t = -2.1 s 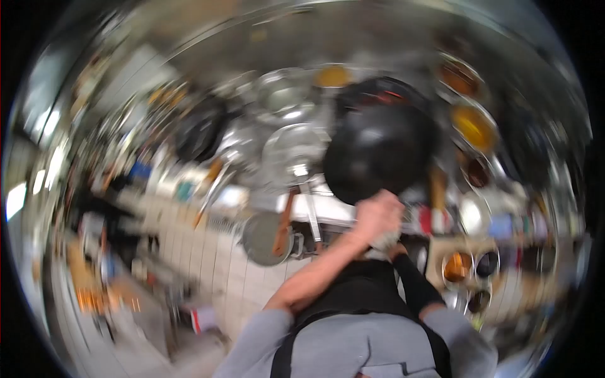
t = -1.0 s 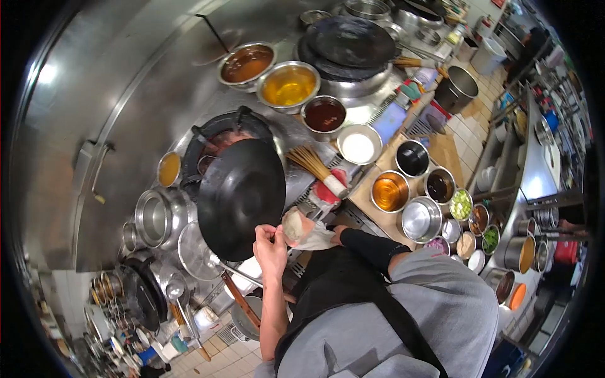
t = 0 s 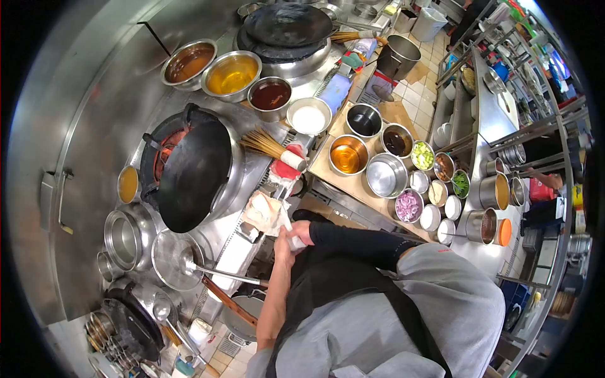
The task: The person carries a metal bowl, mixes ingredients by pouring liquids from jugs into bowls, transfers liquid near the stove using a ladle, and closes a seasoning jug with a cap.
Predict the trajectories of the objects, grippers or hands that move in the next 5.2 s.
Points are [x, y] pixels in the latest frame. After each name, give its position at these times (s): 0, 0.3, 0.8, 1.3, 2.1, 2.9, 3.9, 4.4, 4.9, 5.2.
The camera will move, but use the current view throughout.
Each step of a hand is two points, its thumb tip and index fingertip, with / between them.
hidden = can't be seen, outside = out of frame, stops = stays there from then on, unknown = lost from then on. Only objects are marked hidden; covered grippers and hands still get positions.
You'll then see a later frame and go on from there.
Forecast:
white cloth: [286, 227] [290, 233] [287, 226] [261, 207] [261, 207] [261, 207] hidden hidden hidden hidden
metal bowl of amber-red liquid: [348, 155] [348, 155] [348, 155] [348, 155] [343, 145] [239, 344] outside outside outside outside
left hand: [285, 228]/[292, 229] [295, 242]/[293, 236] [299, 234]/[294, 237] [323, 290]/[322, 291] [342, 348]/[345, 347] [300, 367]/[302, 366] outside outside outside outside
right hand: [285, 234]/[281, 236] [314, 238]/[312, 236] [340, 207]/[337, 213] [348, 166]/[346, 173] [342, 151]/[341, 157] [256, 329]/[258, 327] outside outside outside outside

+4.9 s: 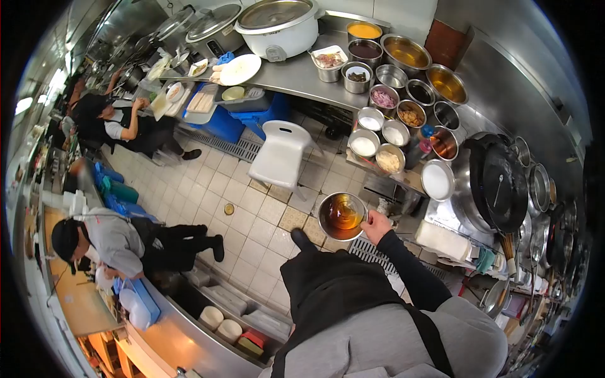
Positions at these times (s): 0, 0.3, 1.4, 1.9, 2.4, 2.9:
metal bowl of amber-red liquid: [342, 215] [312, 187] [274, 137] [281, 103] [294, 65] [292, 62]
left hand: [298, 317]/[298, 319] [259, 262]/[261, 265] [240, 221]/[243, 223] [245, 191]/[246, 193] [258, 169]/[259, 170] [255, 142]/[252, 141]
right hand: [363, 224]/[370, 223] [330, 196]/[338, 198] [287, 147]/[294, 150] [295, 109]/[300, 113] [295, 74]/[297, 80] outside

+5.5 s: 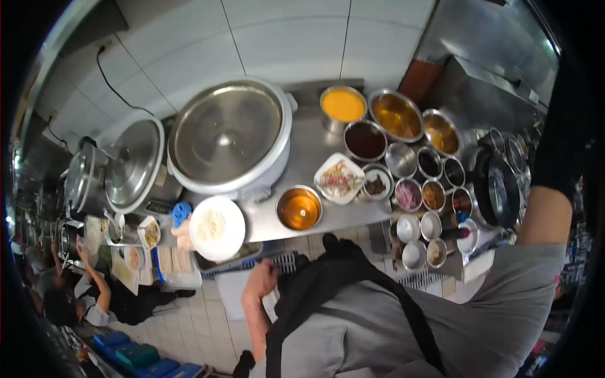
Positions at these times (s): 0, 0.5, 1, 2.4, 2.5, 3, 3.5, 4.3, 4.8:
translucent plastic jug with green label: hidden [372, 251] [346, 251] [394, 228] [378, 231] [354, 240] [356, 242] [364, 240] [370, 238]
small white jug cap: hidden [365, 220] [319, 238] [457, 208] [421, 208] [331, 223] [254, 209] [254, 244] [259, 244]
left hand: [276, 269]/[272, 268] [295, 247]/[295, 233] [317, 247]/[325, 232] [318, 187]/[319, 173] [328, 194]/[329, 176] [331, 233]/[334, 216] [262, 211]/[260, 206] [260, 245]/[256, 242] [265, 247]/[262, 243]

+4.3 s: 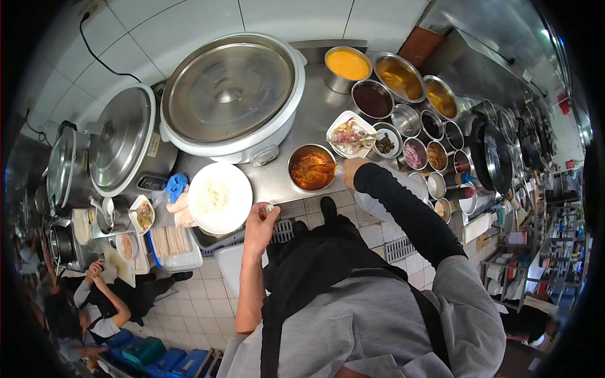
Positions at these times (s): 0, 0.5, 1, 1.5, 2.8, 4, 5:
translucent plastic jug with green label: [386, 196] [392, 194] [382, 197] [373, 196] [407, 205] [425, 208] [427, 176]
small white jug cap: [269, 208] [276, 208] [281, 198] [332, 160] hidden hidden [418, 138]
left hand: [277, 209]/[271, 206] [284, 210]/[277, 206] [290, 199]/[283, 196] [342, 161]/[328, 162] [393, 209]/[402, 192] [420, 215]/[423, 194] [416, 159]/[412, 136]
right hand: [344, 179]/[352, 174] [354, 177]/[355, 175] [345, 176]/[351, 171] [346, 181]/[352, 173] [397, 203]/[402, 195] [417, 209]/[417, 197] [415, 163]/[419, 158]

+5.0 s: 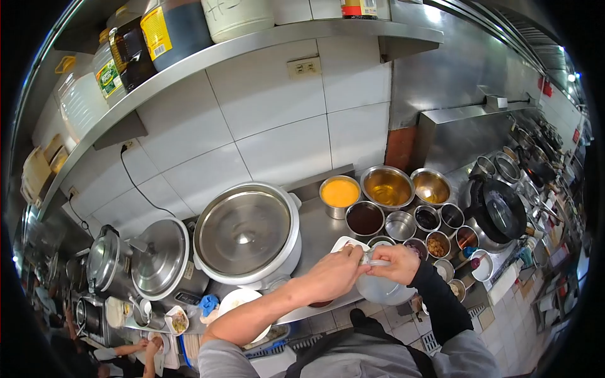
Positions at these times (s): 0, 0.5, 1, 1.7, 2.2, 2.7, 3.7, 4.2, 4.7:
metal bowl of amber-red liquid: [320, 301] [320, 301] [320, 301] [320, 301] [320, 301] [320, 301] [317, 290] [324, 323] [444, 345]
translucent plastic jug with green label: [386, 281] [392, 282] [378, 283] [393, 220] [396, 40] [314, 11] hidden hidden hidden
left hand: [364, 274]/[362, 256] [371, 275]/[364, 261] [374, 273]/[364, 268] [384, 200]/[372, 182] [293, 155]/[290, 124] [298, 287]/[295, 283] [306, 305]/[304, 305] [307, 333]/[305, 331] [427, 355]/[426, 350]
right hand: [372, 274]/[377, 268] [370, 278]/[373, 271] [375, 279]/[375, 272] [388, 206]/[391, 196] unknown

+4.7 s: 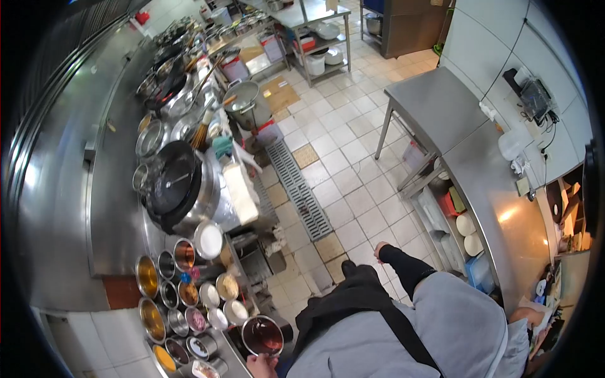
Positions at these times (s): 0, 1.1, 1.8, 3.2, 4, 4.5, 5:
metal bowl of amber-red liquid: [263, 336] [296, 83] [272, 45] [223, 31] [210, 40] stops
left hand: [271, 354]/[267, 352] [287, 106]/[282, 105] [268, 62]/[265, 63] [223, 38]/[221, 39] [209, 44]/[207, 46] [215, 44]/[213, 46] [219, 49]/[220, 50]
right hand: [376, 254]/[377, 258] [387, 200]/[387, 201] [348, 70]/[348, 72] [279, 37]/[278, 38] [279, 42]/[280, 43] [277, 40]/[278, 42] [275, 39]/[275, 40]

